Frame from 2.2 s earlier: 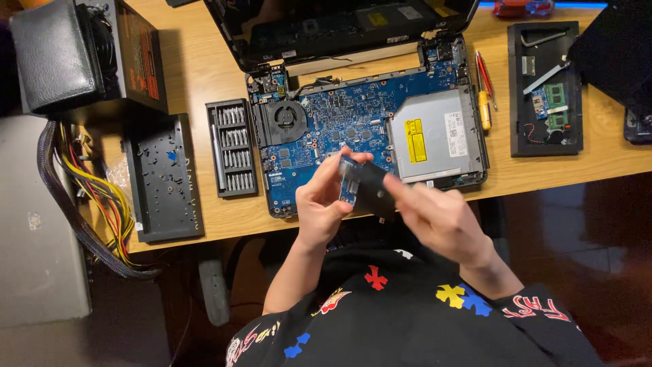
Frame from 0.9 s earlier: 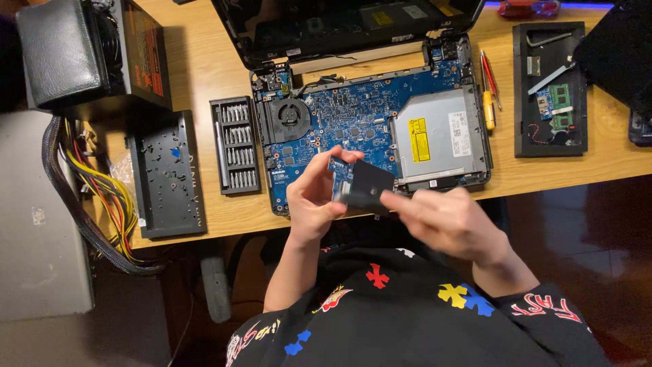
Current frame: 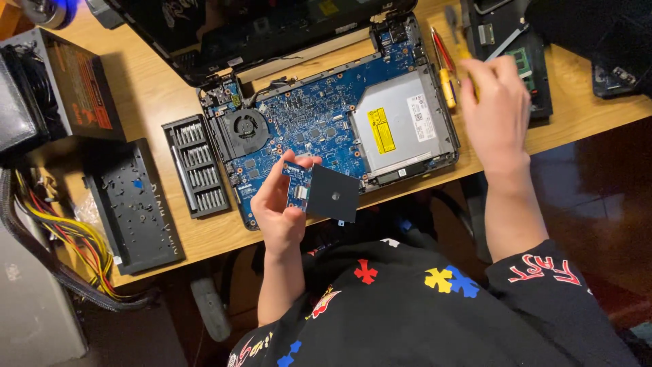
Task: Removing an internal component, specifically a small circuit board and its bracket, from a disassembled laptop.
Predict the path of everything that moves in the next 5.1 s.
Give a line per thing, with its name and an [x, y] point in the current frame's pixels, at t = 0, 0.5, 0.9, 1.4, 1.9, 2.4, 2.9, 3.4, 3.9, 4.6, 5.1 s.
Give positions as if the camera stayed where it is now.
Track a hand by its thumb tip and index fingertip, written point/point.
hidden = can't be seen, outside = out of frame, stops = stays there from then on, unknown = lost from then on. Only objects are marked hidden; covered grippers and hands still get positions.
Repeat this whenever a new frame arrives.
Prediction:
black and silver metal bracket plate: [333, 195] [336, 170] [358, 136] [329, 137] [329, 136] [336, 147] stops
small blue circuit board: [297, 187] [311, 147] [327, 120] [301, 127] [301, 126] [305, 137] stops
silver precision screwdriver: [181, 175] [181, 175] [181, 175] [213, 184] [250, 194] [294, 207] [362, 126] [394, 113] [348, 195] [353, 200] [356, 203]
yellow and gray toothbrush: [463, 51] [426, 89] stops
left hand: [295, 213]/[289, 153] [310, 161]/[311, 138] [223, 193]/[214, 164] [154, 176]/[137, 164] [154, 163]/[142, 164] [241, 221]/[224, 217] [170, 185]/[154, 173] [167, 179]/[161, 179] [317, 212]/[311, 210] [325, 219]/[319, 208] [328, 221]/[324, 209]
right hand: [467, 83]/[465, 69] [340, 207]/[335, 159] [361, 159]/[360, 125] [337, 152]/[332, 129] [339, 148]/[331, 126] [297, 220]/[289, 195] [385, 121]/[381, 124] [417, 115]/[411, 117] [370, 189]/[367, 184] [372, 200]/[369, 194] [370, 203]/[371, 198]

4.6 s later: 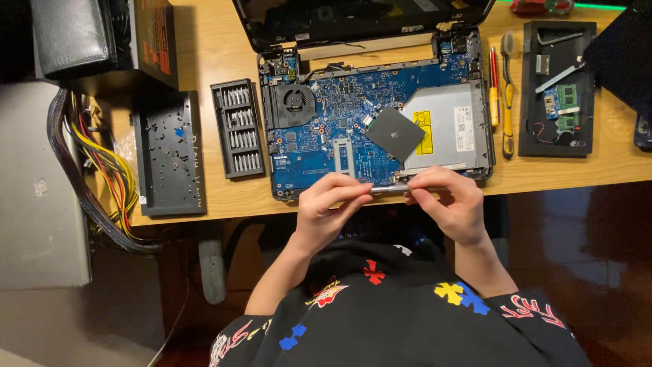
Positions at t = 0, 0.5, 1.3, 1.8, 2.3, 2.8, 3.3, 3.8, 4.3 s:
black and silver metal bracket plate: [394, 135] [394, 135] [394, 135] [394, 135] [394, 135] [394, 135] [404, 131] [398, 132] [351, 108]
silver precision screwdriver: [394, 189] [394, 194] [397, 196] [411, 197] [401, 190] [407, 186] [462, 144] [454, 140] [461, 137]
left hand: [368, 198]/[367, 185] [371, 200]/[372, 187] [373, 205]/[372, 192] [380, 213]/[382, 196] [368, 201]/[365, 193] [377, 198]/[376, 183] [408, 167]/[408, 120] [402, 160]/[400, 103] [373, 138]/[343, 75]
right hand: [417, 191]/[416, 186] [414, 194]/[418, 189] [416, 196]/[418, 191] [419, 193]/[417, 184] [423, 191]/[424, 183] [422, 183]/[423, 174] [466, 150]/[468, 147] [465, 142]/[466, 138] [473, 139]/[471, 134]

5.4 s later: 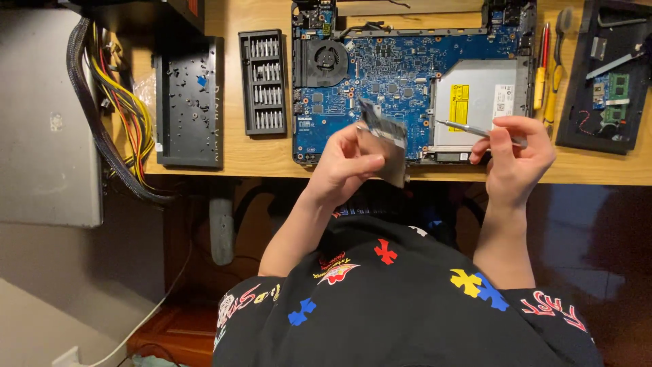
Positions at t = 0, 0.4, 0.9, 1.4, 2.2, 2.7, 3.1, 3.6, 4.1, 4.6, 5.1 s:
black and silver metal bracket plate: [383, 151] [377, 119] [385, 129] [387, 130] [381, 127] [376, 126] [374, 122] [377, 129] [376, 130] [373, 127] [373, 122]
small blue circuit board: [375, 114] [380, 79] [386, 89] [388, 91] [395, 101] [391, 102] [385, 101] [392, 109] [390, 109] [387, 102] [374, 95]
silver precision screwdriver: [481, 133] [475, 127] [461, 122] [458, 119] [451, 119] [447, 121] [444, 122] stops
left hand: [378, 160]/[371, 151] [379, 111]/[387, 93] [391, 122]/[403, 108] [394, 126]/[406, 111] [396, 127]/[402, 91] [390, 125]/[395, 91] [389, 122]/[390, 97] [392, 122]/[392, 100] [392, 122]/[394, 99] [393, 122]/[394, 99] [387, 120]/[367, 78]
right hand: [498, 128]/[499, 127] [486, 131]/[488, 127] [470, 128]/[475, 122] [470, 126]/[476, 122] [457, 128]/[464, 109] [459, 131]/[462, 115] [457, 131]/[461, 109] [462, 131]/[461, 108] [466, 131]/[460, 109] [451, 134]/[448, 116] [455, 135]/[451, 117]

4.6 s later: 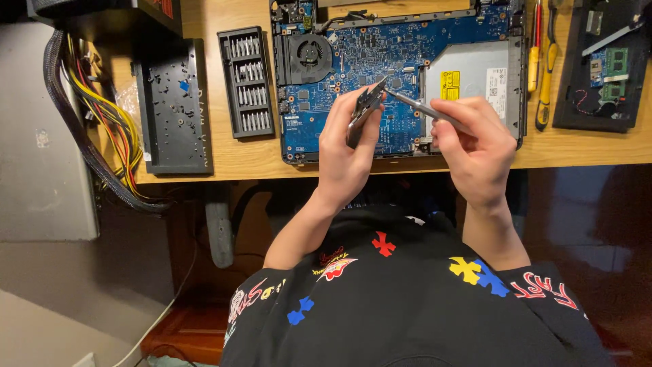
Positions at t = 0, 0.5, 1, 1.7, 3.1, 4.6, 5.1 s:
black and silver metal bracket plate: [361, 118] [360, 113] [370, 121] [370, 121] [370, 121] [372, 71] [383, 61]
small blue circuit board: [372, 93] [358, 86] hidden hidden hidden [331, 83] [359, 102]
silver precision screwdriver: [429, 111] [430, 110] [432, 115] [423, 114] [436, 92] [445, 85] [421, 123]
left hand: [379, 114]/[377, 89] [373, 112]/[349, 69] [372, 98]/[379, 81] [295, 99]/[293, 87] unknown
right hand: [441, 121]/[436, 103] [445, 122]/[440, 103] [445, 125]/[439, 108] [433, 121]/[428, 108] [445, 103]/[439, 94] [464, 108]/[460, 97] [425, 127]/[428, 117]

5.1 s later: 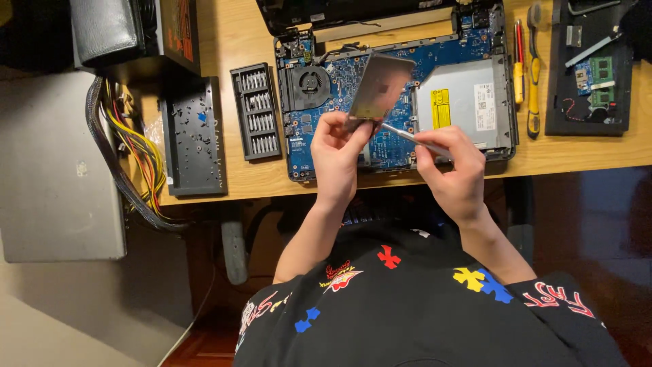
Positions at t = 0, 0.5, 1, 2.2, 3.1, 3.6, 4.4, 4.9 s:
black and silver metal bracket plate: [381, 88] [385, 79] [389, 78] [399, 80] [396, 83] [392, 83] [380, 87] [374, 100]
left hand: [365, 125]/[353, 119] [367, 124]/[361, 105] [362, 123]/[369, 109] [377, 136]/[376, 109] [375, 136]/[371, 110] [374, 137]/[369, 111] [371, 135]/[363, 109] [361, 135]/[341, 101]
right hand: [422, 144]/[423, 135] [423, 145]/[422, 135] [423, 146]/[422, 137] [427, 139]/[434, 125] [428, 142]/[430, 128] [423, 146]/[429, 128] [426, 144]/[424, 134] [435, 145]/[433, 133]

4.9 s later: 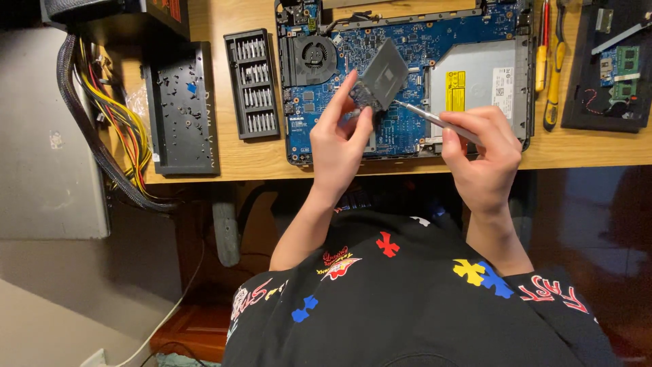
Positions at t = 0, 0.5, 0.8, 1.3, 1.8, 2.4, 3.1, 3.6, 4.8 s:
black and silver metal bracket plate: [384, 74] [364, 72] [364, 72] [364, 72] [364, 72] [367, 80] [375, 77] [362, 106] [358, 110]
small blue circuit board: [364, 97] [332, 87] [332, 87] [332, 87] hidden hidden [373, 129] [410, 112] [407, 97]
silver precision screwdriver: [438, 121] [429, 128] [436, 124] [456, 95] [463, 101] [459, 103] [467, 97] [452, 74] [444, 64]
left hand: [369, 113]/[350, 73] [380, 120]/[383, 103] [353, 112]/[352, 101] [154, 135]/[144, 134] [189, 112]/[183, 106] [364, 111]/[348, 74] [345, 96]/[380, 79] [376, 118]/[371, 101] [367, 115]/[368, 87]
right hand: [447, 129]/[448, 116] [441, 136]/[440, 124] [441, 131]/[441, 122] [463, 102]/[461, 90] [471, 103]/[467, 93] [482, 109]/[476, 99] [471, 132]/[474, 104] [422, 122]/[421, 112] [425, 100]/[422, 94]

